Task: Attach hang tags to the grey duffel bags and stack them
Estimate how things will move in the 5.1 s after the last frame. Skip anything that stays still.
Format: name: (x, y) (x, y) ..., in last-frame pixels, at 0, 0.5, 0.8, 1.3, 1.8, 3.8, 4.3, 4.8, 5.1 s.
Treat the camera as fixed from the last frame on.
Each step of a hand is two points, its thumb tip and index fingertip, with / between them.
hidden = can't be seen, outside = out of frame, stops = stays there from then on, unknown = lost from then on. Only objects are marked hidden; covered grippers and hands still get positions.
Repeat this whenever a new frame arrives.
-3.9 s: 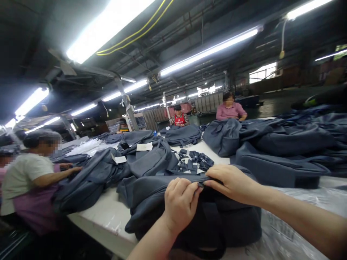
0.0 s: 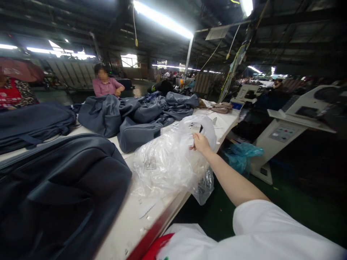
grey duffel bag: (57, 199) (57, 199) (57, 199) (57, 199) (19, 251) hidden hidden (57, 240) (62, 243)
small translucent plastic bag: (187, 146) (138, 191) (105, 254) outside (100, 255) hidden hidden hidden hidden
folded grey shoulder strap: hidden hidden hidden hidden hidden hidden (91, 149) (27, 106) hidden
right hand: (194, 134)/(191, 139) (148, 163)/(150, 171) (115, 204)/(121, 210) (116, 215)/(130, 217) (121, 224)/(128, 213) (95, 147)/(97, 145) (92, 149)/(94, 150) (32, 113)/(21, 111) unknown

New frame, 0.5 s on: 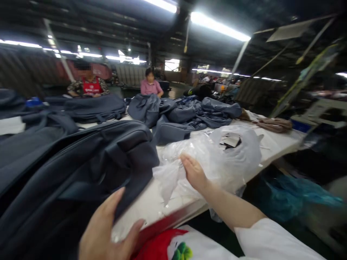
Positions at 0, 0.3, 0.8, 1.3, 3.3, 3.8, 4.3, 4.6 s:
grey duffel bag: (81, 184) (81, 184) (81, 184) (87, 185) hidden hidden (106, 188) (94, 207)
small translucent plastic bag: (170, 177) (138, 213) (134, 216) (136, 211) hidden hidden hidden hidden
folded grey shoulder strap: hidden hidden hidden hidden hidden (134, 135) (117, 96) hidden
left hand: (141, 219)/(126, 192) (126, 216)/(131, 212) (111, 205)/(110, 231) (67, 194)/(21, 190) unknown
right hand: (183, 156)/(182, 165) (150, 180)/(152, 187) (150, 188)/(158, 196) (154, 196)/(157, 192) (137, 133)/(138, 133) (135, 134)/(136, 135) (119, 101)/(114, 99) outside

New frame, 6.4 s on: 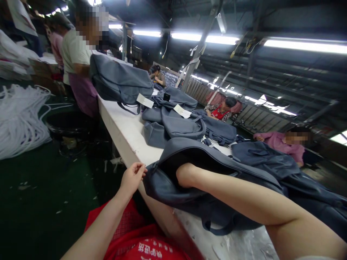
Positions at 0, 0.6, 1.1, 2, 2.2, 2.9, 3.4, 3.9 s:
grey duffel bag: (209, 184) (208, 187) (213, 186) (208, 194) (211, 190) (219, 187) (215, 186) (215, 185)
left hand: (146, 165)/(146, 168) (154, 163)/(151, 165) (153, 169)/(154, 171) (156, 168)/(152, 169) (160, 165)/(156, 163) (241, 173)/(247, 164) (242, 173)/(239, 172) (220, 159)/(218, 154)
right hand: (178, 182)/(180, 182) (160, 167)/(165, 171) (157, 166)/(161, 170) (196, 220)/(190, 201) (213, 213)/(209, 194) (256, 174)/(252, 169) (255, 175)/(252, 170) (256, 177)/(252, 173)

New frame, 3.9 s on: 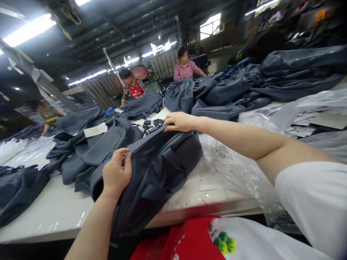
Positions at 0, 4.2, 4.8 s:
grey duffel bag: (149, 173) (126, 182) (126, 182)

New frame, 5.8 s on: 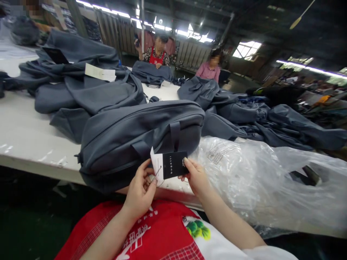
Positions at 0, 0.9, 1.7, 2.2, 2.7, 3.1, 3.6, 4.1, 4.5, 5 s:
black and white hang tag set: (171, 165) (172, 181) (159, 191) (162, 188) (163, 187) (154, 182) (157, 196) (156, 195) (146, 216) (160, 208)
left hand: (155, 178)/(150, 161) (160, 175)/(163, 181) (153, 164)/(158, 168) (143, 161)/(147, 166) (121, 153)/(137, 177) (126, 161)/(152, 178) (147, 167)/(161, 174) (158, 182)/(154, 182) (154, 180)/(148, 183) (155, 180)/(154, 182)
right hand: (184, 159)/(180, 166) (171, 178)/(171, 178) (162, 184)/(154, 184) (159, 182)/(156, 166) (159, 182)/(157, 176) (158, 185)/(152, 176) (155, 181)/(155, 178) (170, 158)/(174, 166) (163, 160)/(160, 168) (155, 172)/(149, 160)

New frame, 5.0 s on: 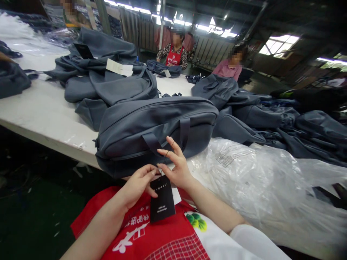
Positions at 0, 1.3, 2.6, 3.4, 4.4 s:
black and white hang tag set: (163, 198) (127, 154) (143, 158) (158, 144) (153, 144)
left hand: (161, 171)/(159, 174) (128, 127)/(131, 130) (137, 133)/(142, 126) (138, 131)/(142, 125) (135, 129)/(141, 123)
right hand: (161, 164)/(157, 152) (159, 128)/(158, 116) (157, 137)/(159, 141) (144, 181)/(140, 154) (146, 178)/(140, 170)

